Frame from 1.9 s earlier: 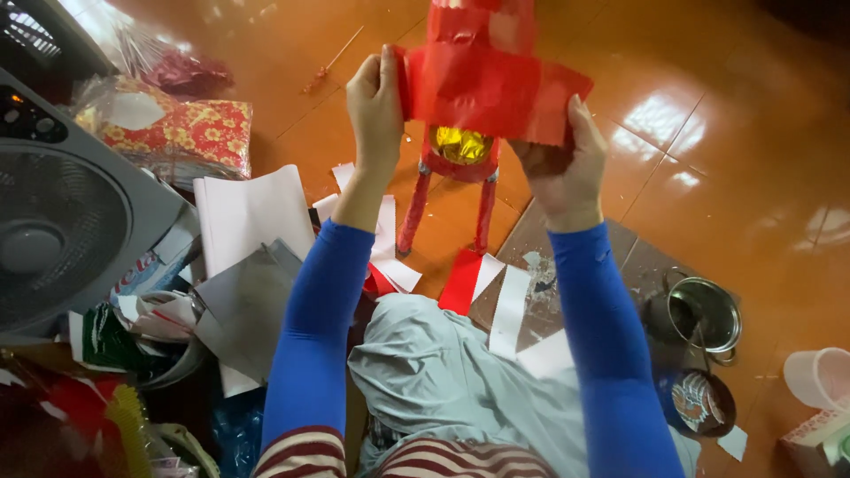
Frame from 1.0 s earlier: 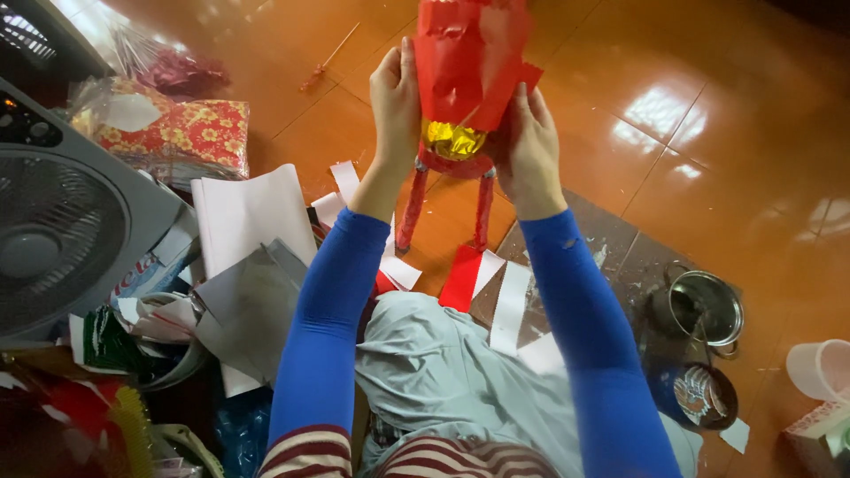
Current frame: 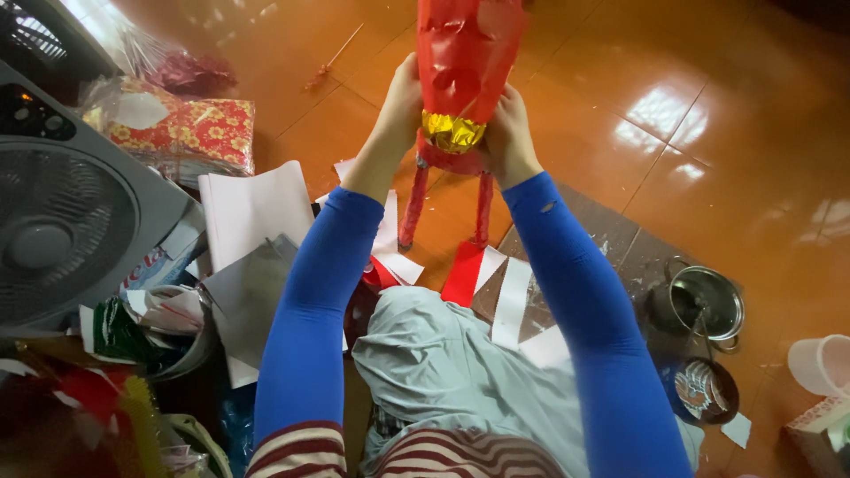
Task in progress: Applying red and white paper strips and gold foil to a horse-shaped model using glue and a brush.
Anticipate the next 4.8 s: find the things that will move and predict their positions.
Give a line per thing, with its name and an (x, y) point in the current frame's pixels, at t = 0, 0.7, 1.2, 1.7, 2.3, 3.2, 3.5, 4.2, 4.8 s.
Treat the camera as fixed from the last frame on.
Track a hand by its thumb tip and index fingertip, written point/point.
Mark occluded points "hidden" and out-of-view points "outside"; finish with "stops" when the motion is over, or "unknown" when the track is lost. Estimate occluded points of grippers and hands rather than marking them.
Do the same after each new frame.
left hand: (450, 70)/(446, 60) (387, 42)/(435, 47) (390, 55)/(440, 68) (439, 107)/(400, 54) (457, 108)/(397, 47) (434, 283)/(438, 283) (420, 289)/(426, 286) stops
right hand: (467, 84)/(459, 75) (516, 51)/(467, 53) (523, 67)/(495, 52) (458, 116)/(510, 55) (458, 32)/outside (562, 343)/(563, 350) (562, 363)/(560, 370) (585, 369)/(596, 374) (588, 372)/(600, 384)

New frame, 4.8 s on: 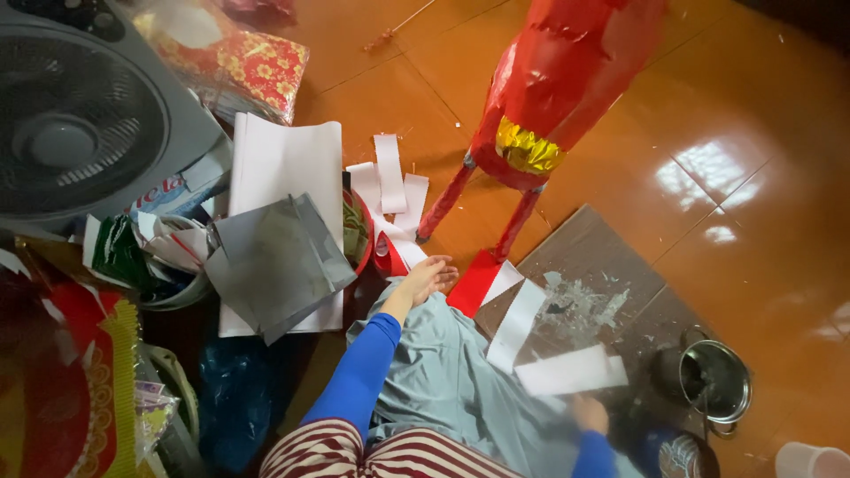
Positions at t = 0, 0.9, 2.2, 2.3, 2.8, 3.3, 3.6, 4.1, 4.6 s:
right hand: (573, 391)/(579, 406) (572, 415)/(576, 416) (570, 418)/(577, 426) (567, 418)/(575, 427) (567, 404)/(576, 420) (565, 407)/(571, 418) (565, 412)/(568, 421) (566, 416)/(567, 411) (565, 397)/(572, 410)

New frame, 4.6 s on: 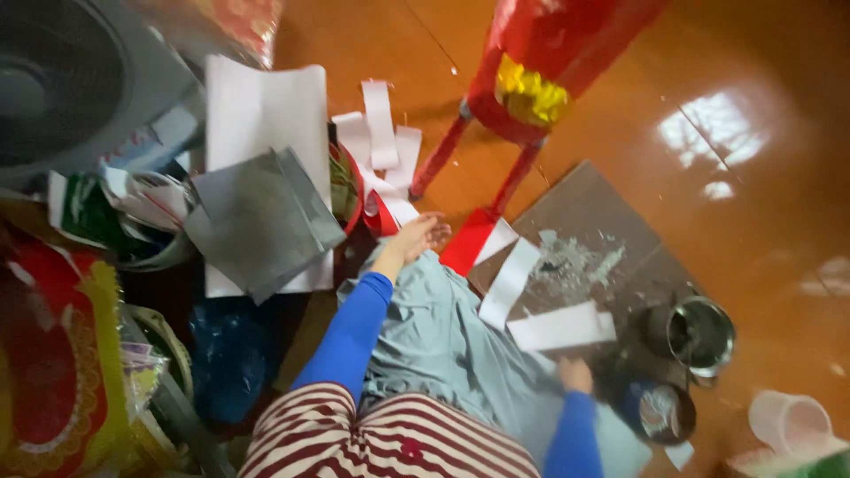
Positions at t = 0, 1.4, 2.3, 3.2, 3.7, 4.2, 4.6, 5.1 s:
white paper strip: (509, 283) (523, 277) (505, 287) (545, 302) (529, 285) (519, 294) (509, 288) (529, 276)
glue brush: (700, 366) (700, 366) (690, 353) (645, 400) (546, 306) (560, 330) (571, 317) (557, 313)
left hand: (436, 217)/(443, 213) (486, 312)/(493, 314) (498, 300)/(501, 305) (536, 301)/(537, 287) (504, 306)/(508, 306) (503, 313)/(508, 313) (497, 309)/(477, 297) (463, 257)/(460, 259)
right hand: (562, 356)/(569, 367) (512, 314)/(513, 314) (660, 352)/(687, 359) (638, 429)/(633, 427) (545, 350)/(551, 328) (556, 341)/(563, 330) (567, 348)/(573, 340) (554, 347)/(561, 339)

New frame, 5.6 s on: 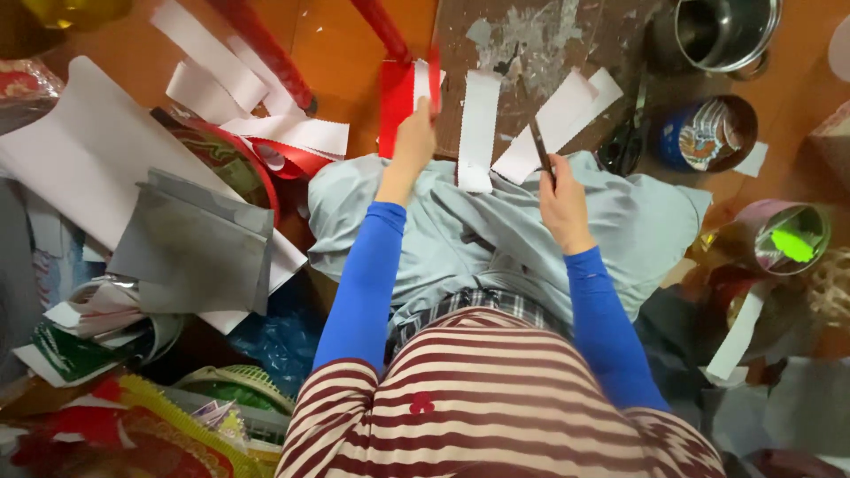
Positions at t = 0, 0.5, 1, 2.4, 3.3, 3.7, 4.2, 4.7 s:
red paper strip with white back: (428, 82) (475, 140) (472, 161) (473, 136) (448, 70) (450, 135) outside outside
glue brush: (541, 146) (490, 146) (477, 208) (515, 121) (644, 162) (784, 206) stops
left hand: (428, 121)/(428, 110) (461, 155)/(465, 149) (459, 157)/(466, 158) (462, 133)/(477, 131) (425, 86)/(447, 83) (427, 142)/(430, 121) (57, 144)/(92, 150) outside
right hand: (543, 174)/(546, 158) (513, 191)/(510, 158) (505, 250)/(502, 225) (525, 180)/(530, 151) (658, 45)/outside (475, 133)/(471, 124) outside/(479, 8) outside

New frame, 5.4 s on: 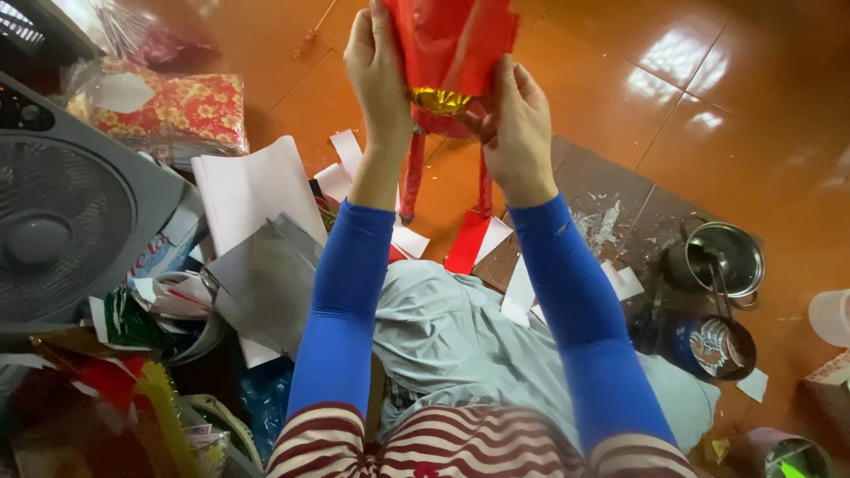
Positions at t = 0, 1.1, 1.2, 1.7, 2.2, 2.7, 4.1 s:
left hand: (374, 8)/(400, 31) (393, 50)/(405, 36) (374, 36)/(389, 2) (379, 32)/(440, 25) (359, 50)/(408, 19) (453, 148)/(439, 104) (434, 109)/(404, 65)
right hand: (511, 62)/(487, 55) (496, 71)/(496, 56) (528, 68)/(532, 26) (466, 75)/(505, 32) (499, 87)/(495, 43) (530, 55)/(510, 8) (458, 130)/(496, 53)

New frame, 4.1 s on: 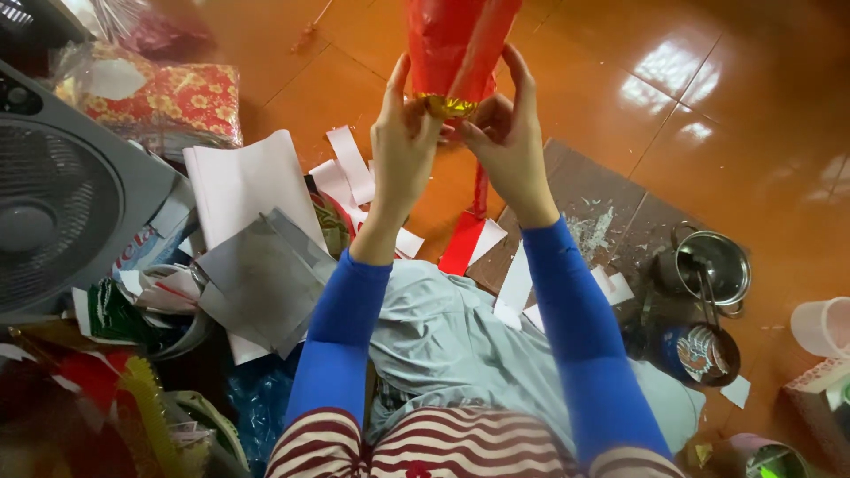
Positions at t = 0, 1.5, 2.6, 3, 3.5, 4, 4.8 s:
red paper horse model: (454, 86) (400, 105) (542, 217) (596, 214) (544, 163) (505, 183) (505, 183)
left hand: (435, 105)/(406, 56) (427, 119)/(428, 125) (457, 250)/(459, 228) (450, 247)/(447, 226) (473, 164)/(457, 139) (417, 324)/(418, 316) (471, 432)/(467, 429)
right hand: (459, 127)/(503, 51) (534, 341)/(536, 323) (543, 294)/(554, 282) (528, 297)/(534, 290) (549, 265)/(538, 256) (515, 294)/(509, 291) (646, 425)/(636, 431)

